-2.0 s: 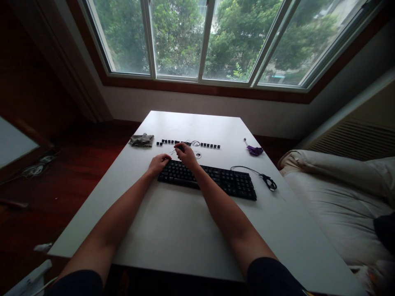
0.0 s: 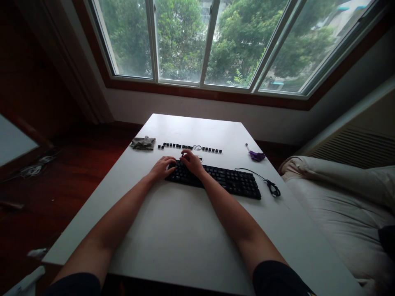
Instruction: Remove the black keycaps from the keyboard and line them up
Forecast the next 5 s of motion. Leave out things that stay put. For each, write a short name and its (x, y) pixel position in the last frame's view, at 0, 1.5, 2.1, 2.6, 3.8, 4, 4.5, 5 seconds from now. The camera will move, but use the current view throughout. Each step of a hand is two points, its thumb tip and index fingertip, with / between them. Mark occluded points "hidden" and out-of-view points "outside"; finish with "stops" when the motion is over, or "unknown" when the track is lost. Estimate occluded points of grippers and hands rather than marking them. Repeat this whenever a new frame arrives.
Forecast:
wire keycap puller: (182, 156) (180, 160) (183, 156) (185, 154) (190, 154) stops
black keycap: hidden hidden (179, 159) (181, 156) (172, 154) (169, 150) stops
left hand: (175, 168)/(177, 164) (174, 167)/(177, 164) (174, 160)/(176, 160) (180, 156)/(181, 156) (172, 153)/(174, 150) (170, 153)/(172, 149) (170, 153)/(171, 153) (166, 155)/(169, 152)
right hand: (181, 159)/(181, 154) (179, 162)/(179, 158) (184, 158)/(185, 154) (185, 157)/(186, 154) (191, 153)/(191, 152) stops

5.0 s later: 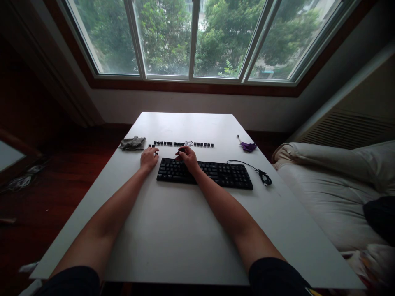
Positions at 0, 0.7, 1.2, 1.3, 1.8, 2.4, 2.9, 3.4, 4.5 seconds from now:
left hand: (156, 155)/(159, 151) (158, 149)/(161, 148) (156, 148)/(158, 144) (156, 148)/(157, 144) (165, 157)/(167, 157) (166, 157)/(168, 157) (167, 161)/(171, 158) stops

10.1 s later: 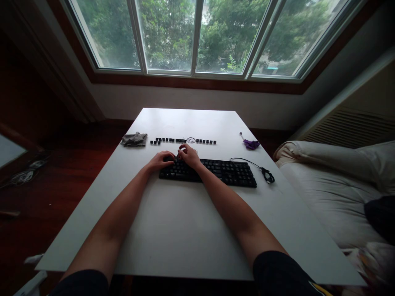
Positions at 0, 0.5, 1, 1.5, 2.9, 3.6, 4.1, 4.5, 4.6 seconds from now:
black keycap: hidden hidden hidden hidden (172, 152) (165, 150) (159, 147) stops
left hand: (174, 163)/(175, 160) (174, 163)/(175, 161) (174, 163)/(175, 160) (174, 163)/(175, 159) (171, 153)/(174, 153) (164, 150)/(166, 147) (159, 150)/(159, 145) (162, 149)/(161, 146) (163, 149)/(161, 146)
right hand: (179, 151)/(179, 150) (179, 151)/(180, 150) (176, 156)/(175, 153) (176, 161)/(174, 157) (179, 151)/(179, 150) stops

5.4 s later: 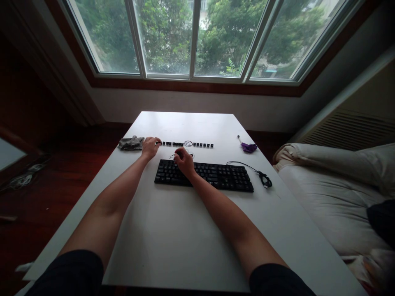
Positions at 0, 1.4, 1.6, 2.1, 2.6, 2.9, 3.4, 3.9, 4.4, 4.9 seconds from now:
left hand: (161, 145)/(162, 143) (155, 147)/(158, 145) (154, 149)/(157, 147) (166, 157)/(169, 156) (168, 161)/(172, 160) stops
right hand: (177, 155)/(176, 154) (177, 154)/(176, 152) (177, 154)/(176, 152) (178, 153)/(175, 149) (180, 151)/(176, 148) (178, 151)/(180, 146) (175, 153)/(177, 151) (174, 157)/(175, 154) (175, 158)/(175, 158) (185, 144)/(184, 156)

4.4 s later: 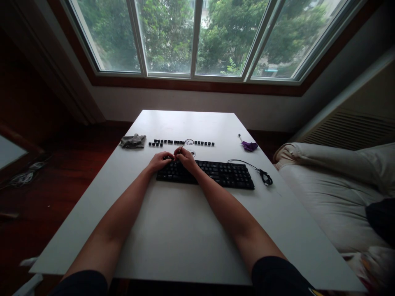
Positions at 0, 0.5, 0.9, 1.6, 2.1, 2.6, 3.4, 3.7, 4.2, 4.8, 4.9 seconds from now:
wire keycap puller: (178, 152) (181, 152) (186, 148) stops
left hand: (170, 160)/(174, 158) (172, 161)/(176, 158) (172, 160)/(176, 158) (178, 159)/(180, 156) (178, 160)/(180, 156) (178, 161)/(180, 156) (178, 159)/(181, 155) (177, 158)/(181, 157) (177, 159)/(179, 162) (178, 156)/(177, 163) (178, 156)/(178, 160)
right hand: (177, 155)/(177, 155) (187, 141)/(186, 153) (194, 136)/(193, 148) (192, 139)/(194, 150) stops

